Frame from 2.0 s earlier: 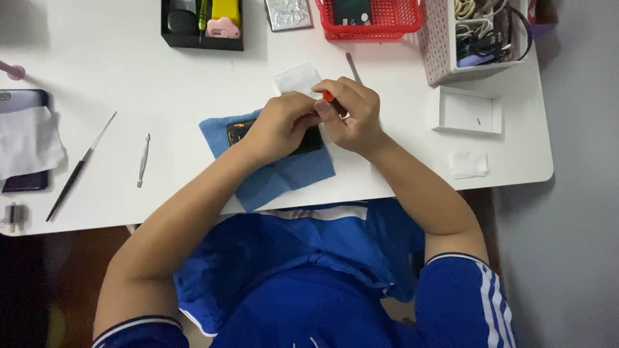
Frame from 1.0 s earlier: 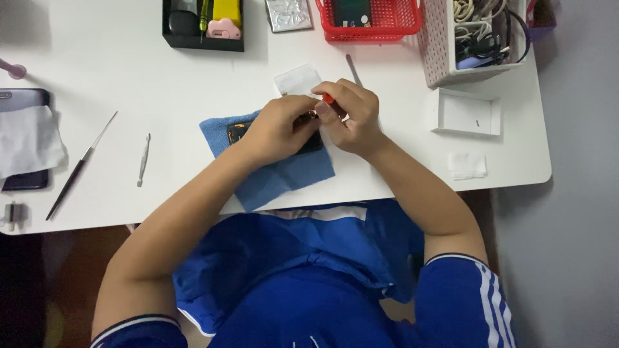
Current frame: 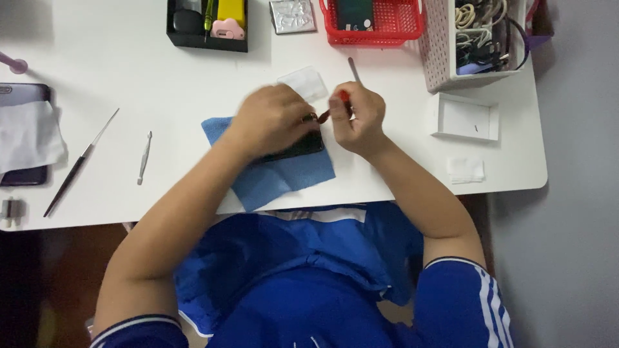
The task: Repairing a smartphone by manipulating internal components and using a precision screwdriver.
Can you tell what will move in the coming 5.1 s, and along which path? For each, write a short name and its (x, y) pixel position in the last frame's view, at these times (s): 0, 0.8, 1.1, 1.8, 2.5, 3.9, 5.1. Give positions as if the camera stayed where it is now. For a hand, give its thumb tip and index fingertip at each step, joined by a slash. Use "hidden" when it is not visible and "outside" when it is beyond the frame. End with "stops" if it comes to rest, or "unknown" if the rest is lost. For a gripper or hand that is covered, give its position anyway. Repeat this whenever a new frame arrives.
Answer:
red precision screwdriver: (333, 108) (319, 88) (319, 87) (337, 100) (333, 100) (339, 90) (334, 102)
left hand: (311, 123)/(312, 112) (287, 84)/(282, 84) (286, 82)/(281, 82) (287, 88)/(287, 79) (286, 88)/(286, 80) (319, 127)/(313, 122) (311, 122)/(302, 127)
right hand: (334, 94)/(331, 100) (323, 86)/(324, 82) (325, 84)/(325, 80) (340, 70)/(338, 77) (336, 66)/(331, 74) (367, 56)/(351, 71) (345, 93)/(339, 92)

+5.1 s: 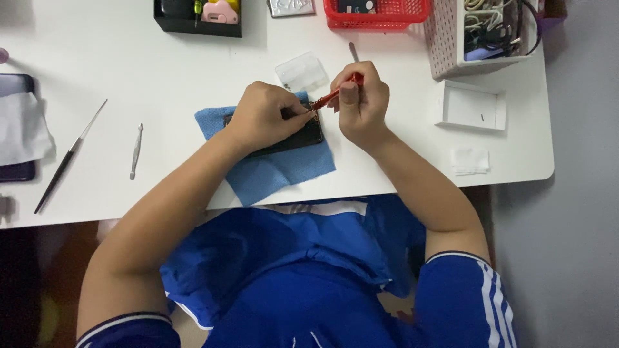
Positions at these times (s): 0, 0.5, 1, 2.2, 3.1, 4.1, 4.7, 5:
left hand: (311, 114)/(301, 119) (317, 142)/(308, 101) (313, 150)/(296, 114) (325, 130)/(311, 114) (323, 119)/(333, 113) (333, 131)/(331, 105) (324, 124)/(326, 114) (330, 131)/(324, 111)
right hand: (346, 83)/(340, 82) (354, 76)/(347, 78) (337, 79)/(335, 85) (330, 90)/(330, 94) (335, 92)/(319, 81) (332, 93)/(319, 83) (333, 94)/(318, 83) (328, 97)/(317, 85)

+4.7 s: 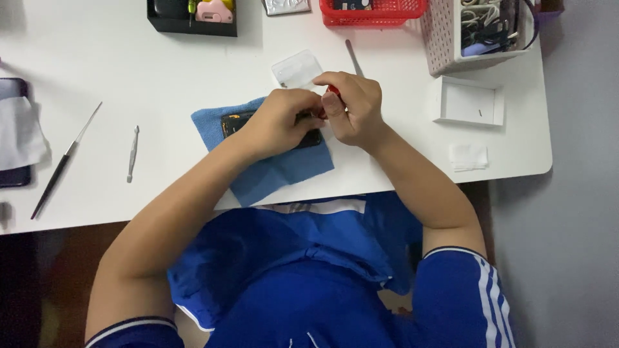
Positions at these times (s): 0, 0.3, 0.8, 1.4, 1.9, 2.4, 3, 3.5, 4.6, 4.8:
red precision screwdriver: (327, 101) (326, 102) (326, 103) (328, 106) (337, 104) (356, 85) (361, 65) (355, 63) (322, 73) (318, 72)
opened black smartphone with orange flex cables: (272, 130) (272, 130) (272, 130) (272, 130) (272, 130) (274, 132) (275, 139) (245, 157) (267, 148) (267, 148)
left hand: (321, 123)/(323, 113) (328, 130)/(321, 110) (321, 127)/(318, 111) (318, 126)/(324, 117) (308, 118)/(314, 91) (261, 163)/(237, 117) (254, 148)/(247, 134) (280, 112)/(278, 109) (265, 81)/(279, 64) (265, 81)/(280, 62)
right hand: (329, 93)/(314, 82) (324, 96)/(313, 84) (322, 100)/(310, 84) (325, 98)/(311, 86) (347, 93)/(336, 94) (362, 65)/(353, 69) (354, 64)/(346, 67) (347, 62)/(338, 66) (339, 57)/(323, 69) (330, 60)/(318, 70)

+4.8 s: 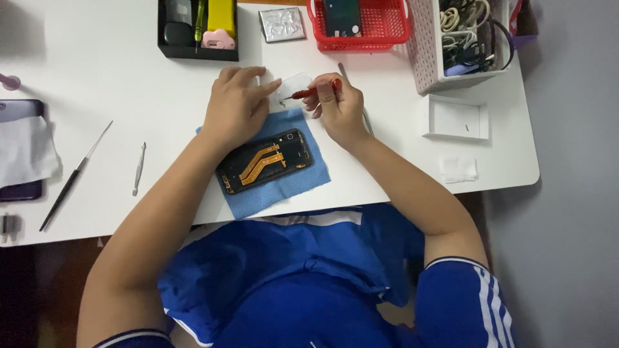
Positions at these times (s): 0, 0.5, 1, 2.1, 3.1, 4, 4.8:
red precision screwdriver: (311, 92) (313, 91) (316, 92) (317, 110) (315, 114) stops
left hand: (263, 100)/(277, 83) (265, 100)/(275, 76) (276, 109)/(275, 103) (287, 133)/(275, 130) (289, 135)/(283, 127) (288, 136)/(291, 129) (307, 135)/(295, 118)
right hand: (322, 80)/(312, 89) (323, 84)/(313, 85) (330, 81)/(318, 88) (319, 101)/(316, 112) (316, 108)/(314, 115) (311, 111)/(312, 118) (307, 115)/(295, 107)

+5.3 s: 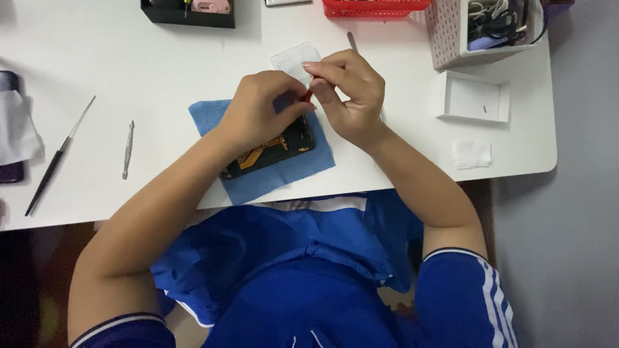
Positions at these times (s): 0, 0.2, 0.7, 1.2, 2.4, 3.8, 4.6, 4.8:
left hand: (311, 105)/(305, 98) (308, 103)/(313, 93) (311, 107)/(313, 83) (305, 109)/(312, 94) (311, 103)/(312, 98) (304, 106)/(306, 95) (304, 110)/(311, 100) (308, 114)/(312, 102)

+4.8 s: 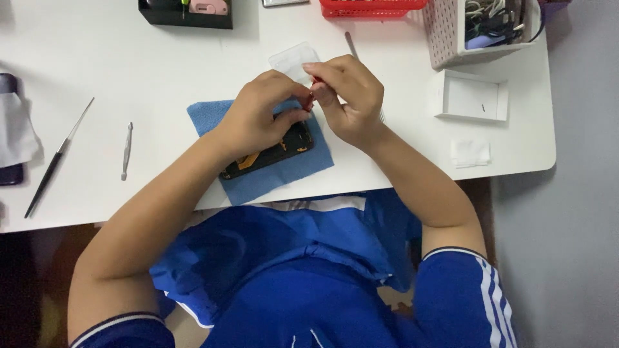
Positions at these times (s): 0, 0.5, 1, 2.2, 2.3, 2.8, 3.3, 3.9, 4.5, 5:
red precision screwdriver: (312, 94) (322, 91) (314, 99) (328, 83) (330, 81) (338, 74) (325, 103) (314, 112) (305, 111) (298, 108)
left hand: (306, 113)/(310, 102) (316, 118)/(313, 106) (298, 100)/(295, 95) (309, 143)/(310, 130) (314, 140)/(310, 128) (314, 119)/(308, 123) (273, 72)/(274, 75) (272, 72)/(275, 80) stops
right hand: (316, 86)/(309, 67) (317, 62)/(321, 86) (301, 76)/(308, 93) (328, 47)/(330, 71) (331, 45)/(331, 71) (353, 40)/(344, 59) (337, 125)/(333, 101) (318, 140)/(317, 114) (307, 142)/(311, 120) (295, 135)/(303, 121)

